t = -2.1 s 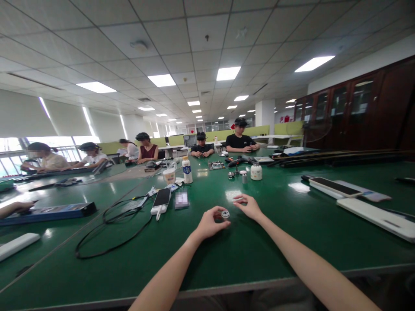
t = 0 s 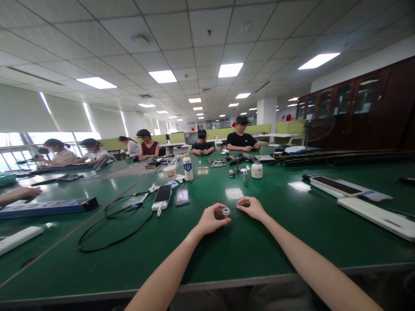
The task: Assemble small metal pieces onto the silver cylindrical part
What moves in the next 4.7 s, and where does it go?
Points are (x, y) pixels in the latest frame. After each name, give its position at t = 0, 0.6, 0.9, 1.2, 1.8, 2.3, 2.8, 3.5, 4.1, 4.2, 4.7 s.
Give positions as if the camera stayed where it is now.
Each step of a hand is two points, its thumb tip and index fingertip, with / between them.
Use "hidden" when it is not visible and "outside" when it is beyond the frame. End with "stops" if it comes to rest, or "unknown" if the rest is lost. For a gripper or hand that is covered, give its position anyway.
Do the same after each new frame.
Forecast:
right hand: (237, 207)/(238, 204) (225, 209)/(226, 209) (228, 205)/(230, 199) (225, 208)/(227, 205) (236, 207)/(237, 205) (225, 209)/(225, 208) (225, 209)/(226, 206) (229, 204)/(229, 198) (236, 204)/(236, 201) (233, 202)/(234, 198) (227, 208)/(227, 203)

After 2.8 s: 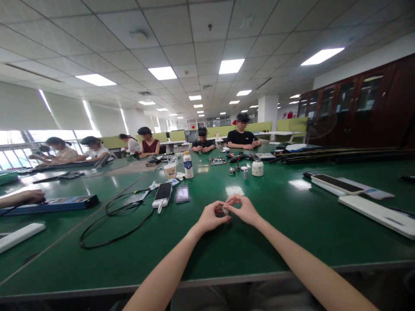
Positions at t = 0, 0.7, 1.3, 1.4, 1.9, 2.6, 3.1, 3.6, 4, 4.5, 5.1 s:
right hand: (226, 207)/(227, 203) (229, 202)/(229, 196) (236, 202)/(236, 198) (234, 199)/(234, 196) (228, 206)/(227, 201) (227, 207)/(226, 199) (238, 206)/(236, 201) (227, 205)/(227, 201) (228, 202)/(228, 198) (225, 205)/(225, 201) (234, 201)/(233, 196)

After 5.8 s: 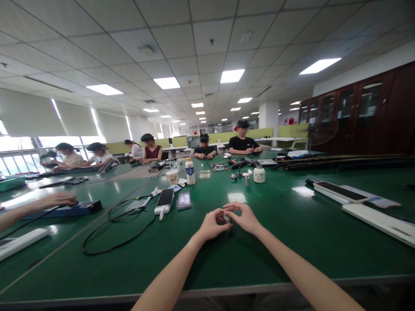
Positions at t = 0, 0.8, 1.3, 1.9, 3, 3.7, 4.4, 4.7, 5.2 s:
right hand: (227, 213)/(224, 207) (227, 214)/(225, 205) (236, 214)/(234, 209) (227, 211)/(227, 210) (227, 213)/(225, 210) (226, 215)/(225, 209) (227, 214)/(226, 209) (236, 205)/(236, 203) (236, 204)/(236, 202)

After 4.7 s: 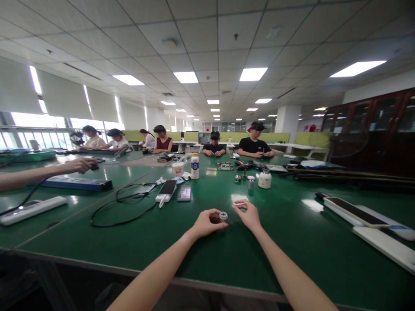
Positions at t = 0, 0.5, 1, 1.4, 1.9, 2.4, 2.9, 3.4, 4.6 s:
right hand: (234, 206)/(234, 204) (234, 205)/(234, 203) (227, 210)/(224, 209) (225, 211)/(225, 208) (226, 212)/(225, 212) (234, 210)/(235, 211) (232, 207)/(230, 204) (224, 211)/(223, 209) (232, 214)/(233, 210)

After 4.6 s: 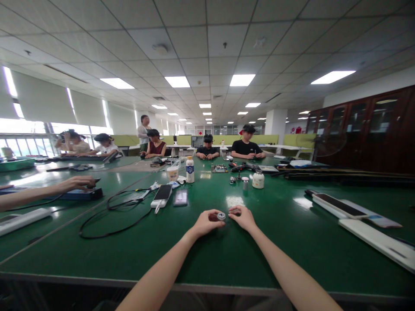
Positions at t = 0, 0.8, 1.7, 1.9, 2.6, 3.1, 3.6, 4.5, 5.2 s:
right hand: (229, 215)/(230, 212) (230, 203)/(230, 201) (230, 218)/(229, 212) (229, 210)/(229, 207) (221, 213)/(220, 210) (222, 214)/(221, 208) (231, 218)/(231, 212) (221, 213)/(222, 212) (222, 214)/(222, 207)

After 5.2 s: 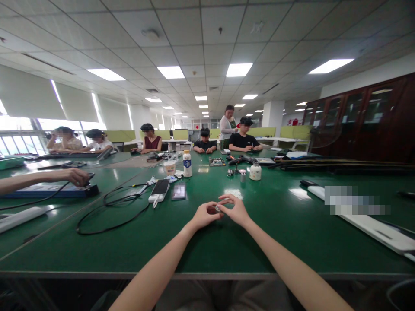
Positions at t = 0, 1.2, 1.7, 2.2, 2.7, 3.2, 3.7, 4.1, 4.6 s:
right hand: (219, 206)/(220, 198) (220, 204)/(220, 203) (220, 204)/(220, 203) (220, 207)/(221, 198) (228, 205)/(229, 202) (225, 199)/(227, 198) (221, 205)/(220, 202) (230, 195)/(232, 208) (219, 206)/(218, 205)

